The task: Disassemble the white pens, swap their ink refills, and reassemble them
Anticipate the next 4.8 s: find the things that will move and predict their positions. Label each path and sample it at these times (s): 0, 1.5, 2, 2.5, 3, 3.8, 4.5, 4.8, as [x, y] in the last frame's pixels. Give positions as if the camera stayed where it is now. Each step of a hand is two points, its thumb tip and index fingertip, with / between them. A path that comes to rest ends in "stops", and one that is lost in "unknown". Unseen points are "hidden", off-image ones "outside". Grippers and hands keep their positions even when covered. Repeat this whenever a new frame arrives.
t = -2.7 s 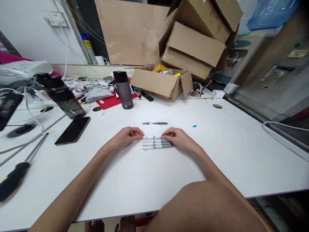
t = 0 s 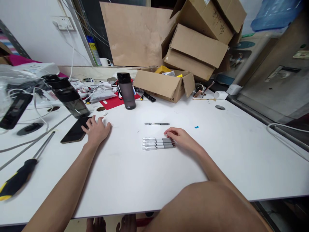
clear and dark grey click pen: [157, 124] [156, 124] [157, 122] [161, 125] [154, 127] [154, 128] [153, 128] [151, 128]
left hand: [110, 122]/[105, 118] [144, 129]/[145, 122] [142, 127]/[146, 122] [150, 129]/[149, 123] [150, 129]/[152, 129] [146, 129]/[149, 135] stops
right hand: [168, 133]/[165, 137] [171, 131]/[168, 124] [172, 128]/[169, 122] [167, 127]/[165, 125] [164, 127]/[161, 129] [163, 128]/[164, 136] [161, 126]/[163, 131] [159, 127]/[160, 127]

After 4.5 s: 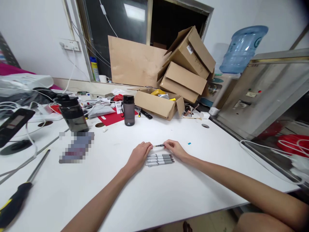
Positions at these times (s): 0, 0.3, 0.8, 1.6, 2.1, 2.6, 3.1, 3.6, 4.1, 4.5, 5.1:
clear and dark grey click pen: [157, 146] [155, 145] [155, 144] [156, 145] [155, 145] [156, 143] [155, 143] [151, 144] stops
dark grey pen grip section: hidden hidden hidden hidden hidden hidden hidden [174, 136] [176, 136] [169, 144] [168, 149]
right hand: [163, 144]/[164, 148] [161, 145]/[161, 144] [163, 141]/[162, 146] [163, 142]/[161, 144] [161, 145]/[160, 142] [164, 143]/[164, 141] [167, 138]/[165, 138] [172, 135]/[171, 135] [175, 134]/[174, 134] [168, 139]/[167, 144] [167, 139]/[166, 149]

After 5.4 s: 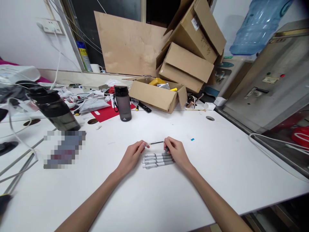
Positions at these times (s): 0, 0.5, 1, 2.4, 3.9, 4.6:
dark grey pen grip section: [167, 150] [166, 148] [168, 147] [173, 138] [178, 142] [175, 138]
thin black ink refill: [157, 142] [157, 142] [159, 141] [164, 133] [169, 132] [165, 132]
right hand: [165, 138]/[166, 149] [165, 139]/[165, 148] [167, 138]/[167, 144] [172, 134]/[169, 133] [178, 129]/[175, 139] [173, 134]/[171, 133]

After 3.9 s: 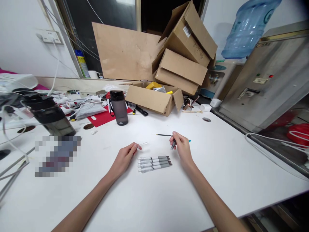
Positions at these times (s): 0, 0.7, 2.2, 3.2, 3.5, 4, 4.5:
clear and dark grey click pen: [142, 145] [142, 145] [142, 147] [144, 144] [143, 144] [150, 145] [150, 146]
dark grey pen grip section: [173, 144] [170, 140] [165, 146] [168, 138] [168, 138] hidden hidden
thin black ink refill: [164, 135] [160, 135] [151, 146] [152, 142] [152, 142] hidden hidden
right hand: [173, 131]/[170, 142] [168, 136]/[166, 136] [159, 145]/[159, 148] [166, 138]/[166, 137] [166, 137]/[166, 138] [159, 145]/[157, 144] [159, 146]/[157, 143]

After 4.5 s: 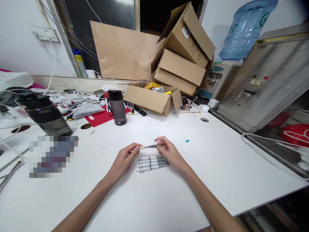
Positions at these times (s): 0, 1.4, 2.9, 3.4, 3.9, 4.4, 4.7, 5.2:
clear and dark grey click pen: [149, 146] [150, 148] [140, 168] [167, 145] [173, 144] [175, 141] stops
left hand: [140, 147]/[143, 150] [142, 148]/[145, 152] [149, 156]/[146, 166] [145, 150]/[150, 158] [136, 144]/[140, 152] [137, 147]/[141, 155] stops
right hand: [157, 146]/[155, 143] [159, 144]/[155, 147] [152, 151]/[148, 151] [171, 132]/[168, 136] [182, 130]/[183, 136] [185, 130]/[183, 133] stops

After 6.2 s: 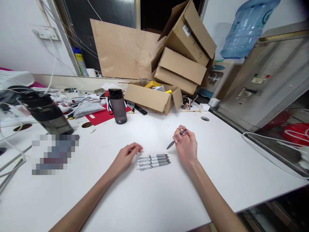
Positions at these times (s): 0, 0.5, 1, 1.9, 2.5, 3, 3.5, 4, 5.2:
clear and dark grey click pen: [176, 139] [158, 147] [151, 146] [150, 147] [151, 155] stops
left hand: [139, 146]/[142, 151] [146, 150]/[147, 145] [140, 144]/[140, 147] [138, 147]/[139, 149] [140, 153]/[141, 155] [147, 150]/[146, 143] [141, 142]/[143, 137] [143, 142]/[146, 137] [142, 152]/[148, 142]
right hand: [186, 128]/[182, 130] [156, 147]/[154, 147] [157, 145]/[154, 146] [161, 146]/[158, 146] [161, 152]/[159, 152] [159, 145]/[155, 146] [163, 138]/[159, 137] [159, 143]/[154, 140] [157, 148]/[151, 147]

